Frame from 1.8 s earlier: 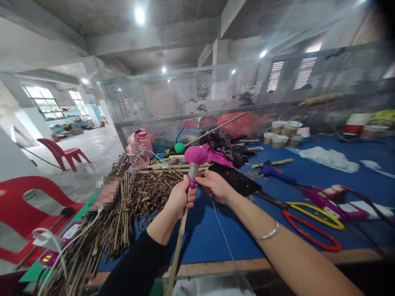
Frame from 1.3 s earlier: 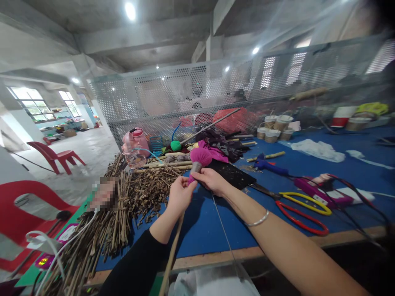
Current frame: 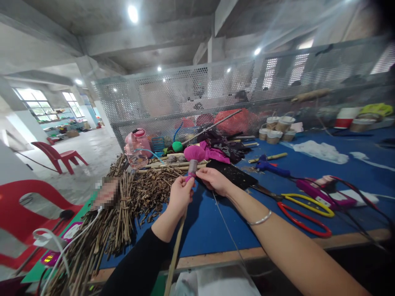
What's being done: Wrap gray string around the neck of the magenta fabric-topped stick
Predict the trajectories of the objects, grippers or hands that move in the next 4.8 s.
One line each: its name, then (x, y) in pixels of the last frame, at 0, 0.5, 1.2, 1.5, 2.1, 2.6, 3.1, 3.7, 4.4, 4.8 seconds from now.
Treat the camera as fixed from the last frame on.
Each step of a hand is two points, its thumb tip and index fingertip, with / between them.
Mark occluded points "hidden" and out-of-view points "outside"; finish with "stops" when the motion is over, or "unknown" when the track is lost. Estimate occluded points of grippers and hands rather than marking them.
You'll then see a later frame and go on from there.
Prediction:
bamboo stick with magenta fabric head: (183, 215) (180, 215) (182, 217) (174, 212) (181, 209) (188, 212) (180, 215) (181, 216) (179, 217) (182, 212)
left hand: (195, 176)/(191, 180) (192, 174)/(189, 178) (198, 181)/(192, 181) (189, 172)/(189, 178) (188, 176)/(194, 178) (189, 176)/(189, 178) (191, 175)/(190, 183) (190, 178)/(197, 184) (188, 172)/(192, 182) (187, 173)/(193, 181)

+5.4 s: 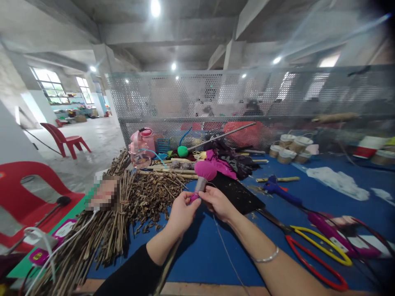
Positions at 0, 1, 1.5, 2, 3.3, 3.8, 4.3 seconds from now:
bamboo stick with magenta fabric head: (185, 229) (187, 229) (179, 231) (183, 228) (180, 229) (175, 234) (167, 228)
left hand: (203, 198)/(197, 198) (201, 195)/(199, 200) (197, 190)/(191, 194) (198, 194)/(200, 200) (195, 190)/(197, 197) (194, 189)/(192, 199) (184, 182)/(185, 192)
right hand: (198, 192)/(199, 193) (198, 192)/(201, 196) (202, 191)/(207, 195) (205, 193)/(201, 189) (201, 190)/(202, 192) (192, 198)/(195, 199) unknown

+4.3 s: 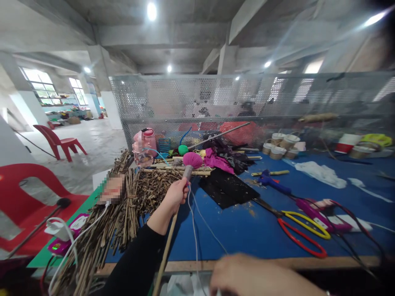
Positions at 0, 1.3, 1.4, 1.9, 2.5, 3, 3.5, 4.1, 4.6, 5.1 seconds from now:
bamboo stick with magenta fabric head: (175, 216) (183, 210) (183, 211) (194, 213) (186, 213) (193, 215) (189, 215) (186, 216) (188, 214) (190, 217)
gray string: hidden (216, 220) (216, 220) (217, 224) (220, 223) (220, 225) (219, 227) (220, 226) stops
left hand: (188, 176)/(189, 184) (199, 178)/(198, 186) (198, 175)/(198, 184) (202, 181)/(203, 189) (201, 179)/(196, 183) (201, 183)/(207, 189) (196, 182)/(195, 184) (198, 179)/(196, 189) (195, 177)/(198, 186) (201, 186)/(204, 194)

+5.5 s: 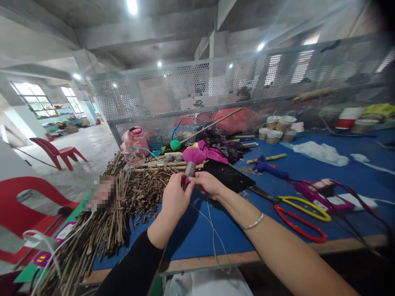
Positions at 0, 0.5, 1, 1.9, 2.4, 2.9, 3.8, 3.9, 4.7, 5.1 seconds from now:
bamboo stick with magenta fabric head: (177, 215) (176, 216) (185, 211) (180, 215) (180, 214) (177, 217) (177, 213) (184, 215) (177, 215) (180, 217)
left hand: (191, 182)/(186, 176) (190, 182)/(189, 182) (196, 181)/(195, 185) (194, 179)/(191, 183) (190, 177)/(190, 181) (194, 185)/(189, 180) (189, 177)/(193, 182) (192, 178)/(199, 186) (191, 178)/(187, 181) (191, 179)/(193, 184)

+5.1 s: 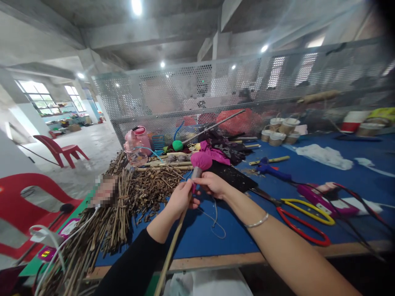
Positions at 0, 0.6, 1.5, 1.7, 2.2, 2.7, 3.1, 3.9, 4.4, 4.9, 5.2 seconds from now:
bamboo stick with magenta fabric head: (183, 216) (175, 216) (183, 215) (180, 219) (173, 218) (179, 216) (178, 222) (169, 196) (180, 223) (176, 205) (174, 208)
gray string: (216, 216) (214, 211) (217, 208) (217, 209) (208, 198) (207, 202) (209, 205) (194, 185) (211, 203) (211, 199) (206, 204)
left hand: (194, 179)/(196, 184) (192, 180)/(188, 179) (189, 179)/(191, 182) (196, 187)/(190, 181) (190, 179)/(185, 177) (190, 175)/(197, 182) (193, 184)/(193, 186) (198, 162)/(196, 165) (206, 173)/(203, 179) (192, 176)/(192, 171) (193, 179)/(190, 172)

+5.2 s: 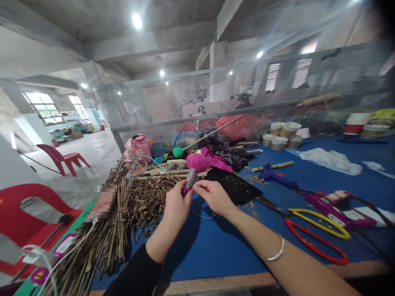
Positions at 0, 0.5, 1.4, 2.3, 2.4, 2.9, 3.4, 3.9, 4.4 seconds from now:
bamboo stick with magenta fabric head: (175, 222) (172, 226) (183, 229) (181, 226) (187, 225) (183, 225) (181, 224) (188, 228) (183, 225)
gray string: (207, 218) (211, 219) (211, 217) (211, 210) (214, 209) (211, 205) (212, 210) stops
left hand: (193, 189)/(190, 182) (191, 189)/(188, 181) (199, 199)/(193, 187) (196, 188)/(194, 189) (197, 190)/(199, 192) (194, 186)/(193, 193) (189, 183)/(189, 190) (193, 188)/(201, 201) (194, 185)/(192, 192)
right hand: (194, 186)/(192, 192) (193, 188)/(194, 193) (191, 188)/(196, 192) (199, 183)/(197, 181) (199, 184)/(199, 187) (201, 188)/(201, 189) (201, 185)/(204, 188) (198, 188)/(197, 189) (194, 185)/(196, 186)

